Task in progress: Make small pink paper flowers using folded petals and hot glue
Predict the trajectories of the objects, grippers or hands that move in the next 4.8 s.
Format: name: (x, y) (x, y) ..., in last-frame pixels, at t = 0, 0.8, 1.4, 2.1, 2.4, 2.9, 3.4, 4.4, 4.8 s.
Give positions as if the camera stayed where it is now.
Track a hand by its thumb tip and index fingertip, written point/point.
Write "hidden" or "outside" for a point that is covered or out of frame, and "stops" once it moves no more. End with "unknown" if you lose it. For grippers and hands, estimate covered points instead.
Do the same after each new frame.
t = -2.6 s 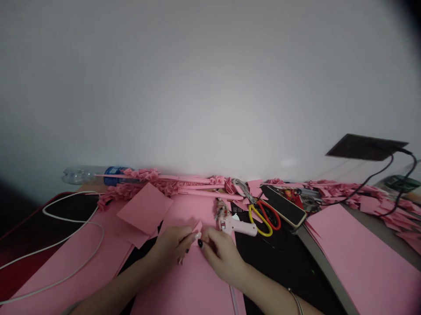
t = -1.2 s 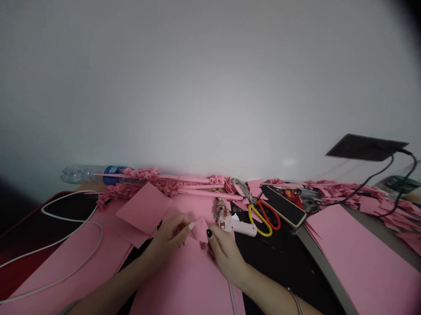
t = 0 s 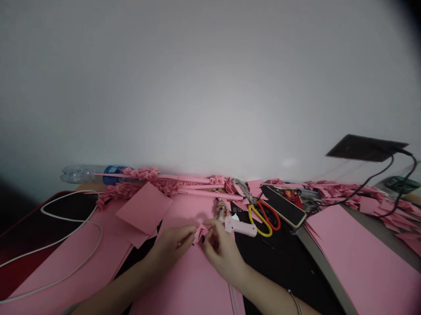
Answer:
small folded pink paper: (201, 232) (202, 231) (198, 235) (199, 240) (196, 237) (196, 237) (192, 233) (193, 232) (199, 249)
left hand: (197, 234)/(191, 247) (194, 233)/(189, 245) (199, 234)/(198, 229) (205, 238)/(205, 243) (202, 231)/(204, 236) (200, 231)/(202, 236) (198, 222)/(201, 227) (198, 227)/(200, 235) (206, 247)/(198, 267)

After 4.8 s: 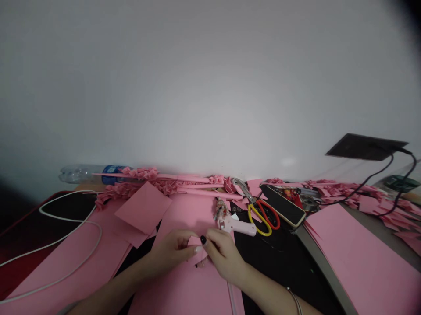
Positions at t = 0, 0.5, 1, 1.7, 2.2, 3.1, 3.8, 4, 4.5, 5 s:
small folded pink paper: (198, 249) (199, 250) (200, 243) (201, 230) (200, 231) (199, 230) (198, 232) stops
left hand: (206, 246)/(197, 267) (206, 248)/(199, 268) (202, 238)/(199, 240) (190, 222)/(195, 217) (192, 232)/(201, 224) (187, 231)/(198, 224) (194, 220)/(195, 233) (197, 224)/(195, 243) (199, 227)/(195, 246) (200, 234)/(194, 247)

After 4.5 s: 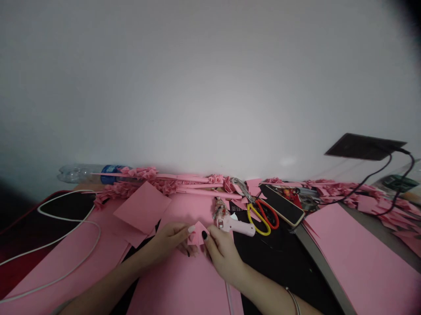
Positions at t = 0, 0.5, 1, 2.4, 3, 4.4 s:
left hand: (198, 226)/(194, 245) (199, 234)/(193, 247) (202, 236)/(193, 249) (201, 242)/(183, 244) (200, 233)/(196, 243) (200, 232)/(196, 240)
right hand: (204, 233)/(208, 248) (205, 235)/(208, 249) (204, 233)/(207, 249) (202, 238)/(206, 243) (203, 233)/(204, 242) (203, 240)/(205, 225)

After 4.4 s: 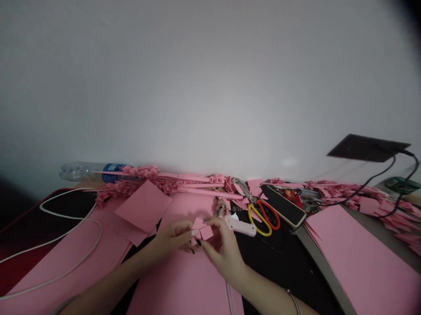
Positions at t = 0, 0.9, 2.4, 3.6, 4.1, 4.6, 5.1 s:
small folded pink paper: (201, 230) (196, 236) (195, 247) (196, 246) (194, 245) (199, 244) (199, 230)
left hand: (201, 231)/(197, 240) (201, 240)/(194, 240) (200, 234)/(200, 245) (200, 245)/(192, 252) (198, 246)/(188, 246) (204, 241)/(192, 250) (201, 232)/(195, 242)
right hand: (203, 239)/(206, 225) (205, 237)/(206, 243) (203, 235)/(207, 243) (208, 230)/(208, 238) (203, 235)/(209, 249) (210, 231)/(212, 243) (206, 235)/(208, 237)

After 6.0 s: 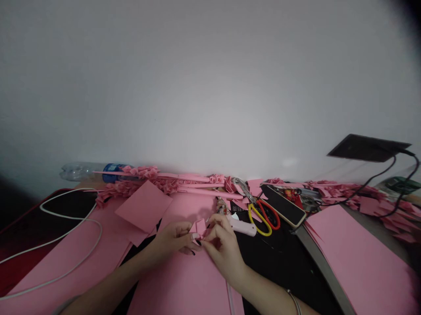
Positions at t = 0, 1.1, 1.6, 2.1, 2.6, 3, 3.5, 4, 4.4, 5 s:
right hand: (203, 238)/(209, 247) (200, 242)/(202, 246) (208, 231)/(207, 233) (208, 235)/(208, 247) (206, 238)/(207, 250) (208, 232)/(210, 245) (206, 236)/(210, 246) (209, 233)/(210, 246) (207, 235)/(209, 247) (206, 237)/(201, 232)

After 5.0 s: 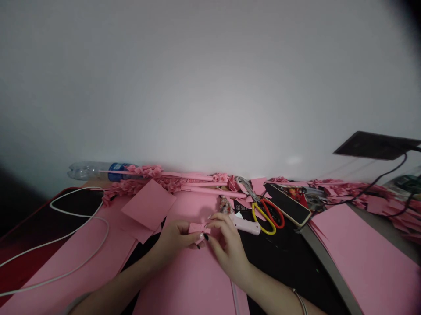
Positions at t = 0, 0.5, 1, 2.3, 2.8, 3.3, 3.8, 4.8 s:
small folded pink paper: (199, 231) (203, 237) (205, 244) (207, 245) (205, 246) (197, 225) (208, 244) (202, 228)
left hand: (205, 235)/(204, 241) (206, 244)/(205, 252) (216, 249)/(212, 257) (209, 254)/(201, 265) (212, 255)/(201, 266) (200, 229)/(190, 241) (195, 265)/(203, 259) (202, 222)/(202, 231)
right hand: (211, 235)/(205, 230) (208, 237)/(205, 238) (208, 234)/(209, 244) (203, 238)/(215, 252) (204, 238)/(215, 254) (214, 232)/(213, 240) (197, 256)/(206, 253) (214, 232)/(205, 217)

